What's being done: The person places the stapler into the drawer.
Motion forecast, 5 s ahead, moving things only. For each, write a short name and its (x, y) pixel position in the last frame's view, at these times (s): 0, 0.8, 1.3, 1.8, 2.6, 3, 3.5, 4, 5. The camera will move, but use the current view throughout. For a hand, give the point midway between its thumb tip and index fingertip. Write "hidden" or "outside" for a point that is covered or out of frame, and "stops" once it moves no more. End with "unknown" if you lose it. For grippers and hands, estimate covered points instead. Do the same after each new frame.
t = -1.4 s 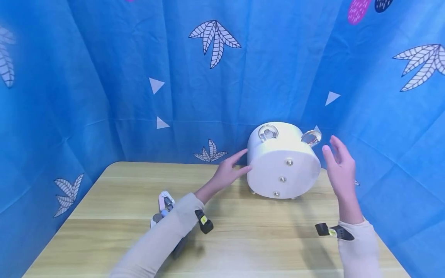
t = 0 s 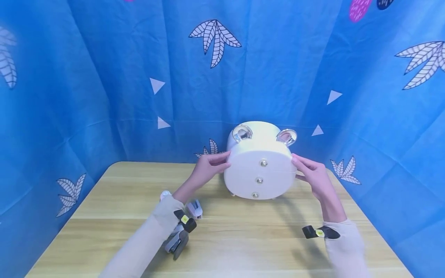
white bear-eared drawer organizer: (259, 159) (234, 158) stops
white arched drawer with gold knob: (263, 162) (263, 162) (263, 162) (263, 162) (263, 162) (237, 160) (237, 160) (238, 164) (237, 178)
left hand: (228, 159) (201, 158) (201, 158) (211, 156) (237, 164) (237, 163) (237, 163) (238, 168) (239, 189)
right hand: (291, 157) (263, 156) (264, 155) (262, 143) stops

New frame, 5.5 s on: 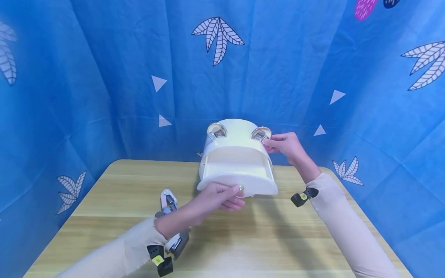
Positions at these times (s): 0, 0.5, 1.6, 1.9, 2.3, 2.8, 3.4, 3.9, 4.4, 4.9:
pink and white mini stapler: (198, 211) (198, 211) (198, 211) (198, 207) (195, 204) (184, 199) (172, 182) (191, 159) (215, 161) (213, 165)
left hand: (239, 193) (214, 186) (193, 203) (193, 206) (192, 206) (179, 200) (166, 183) (185, 159) (212, 163) (211, 168)

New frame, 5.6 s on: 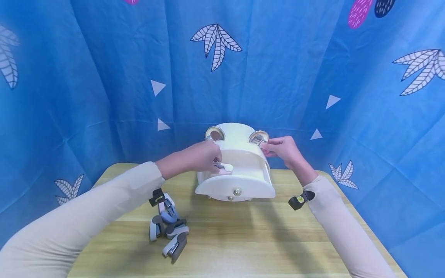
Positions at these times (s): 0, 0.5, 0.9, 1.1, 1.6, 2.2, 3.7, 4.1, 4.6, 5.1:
pink and white mini stapler: (165, 202) (165, 202) (165, 202) (165, 202) (165, 202) (166, 202) (167, 181) (187, 162) (226, 159) (236, 165)
left hand: (214, 171) (215, 166) (204, 159) (187, 160) (160, 188) (160, 200) (161, 184) (180, 165) (221, 162) (228, 167)

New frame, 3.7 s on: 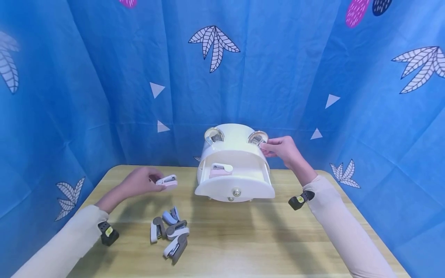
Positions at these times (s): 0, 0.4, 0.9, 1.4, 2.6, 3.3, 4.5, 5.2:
pink and white mini stapler: (167, 182) (186, 163) (224, 160) (234, 165) (242, 168) (239, 164) stops
left hand: (161, 185) (180, 166) (220, 162) (227, 168) (235, 168) (236, 159) (235, 198) (237, 193)

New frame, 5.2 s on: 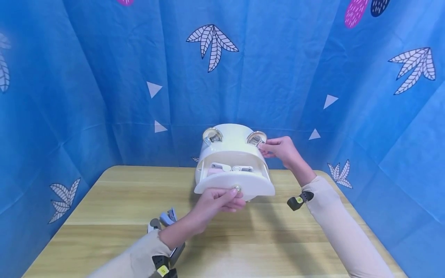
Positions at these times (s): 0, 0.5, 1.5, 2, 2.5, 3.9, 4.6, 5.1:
white arched drawer with gold knob: (235, 181) (235, 173) (235, 167) stops
white rectangular drawer with gold knob: hidden (234, 187) (234, 187) (234, 187) (234, 183) (234, 192) (235, 198) (234, 198)
left hand: (238, 194) (236, 184) unknown

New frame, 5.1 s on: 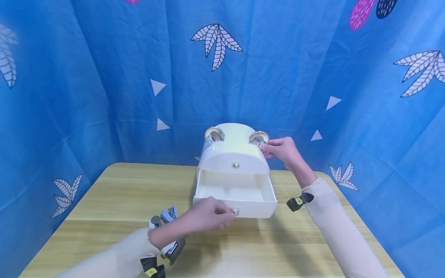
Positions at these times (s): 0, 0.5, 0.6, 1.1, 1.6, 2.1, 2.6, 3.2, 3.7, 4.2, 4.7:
blue mini stapler: (170, 215) (170, 215) (170, 215) (170, 215) (171, 215) (173, 211) (175, 209) (174, 186) (191, 171) (216, 175) (228, 185)
left hand: (231, 220) (188, 171) (184, 172) (176, 203) (167, 215) (169, 213) (169, 213) (168, 189) (184, 172) (212, 179) (220, 189)

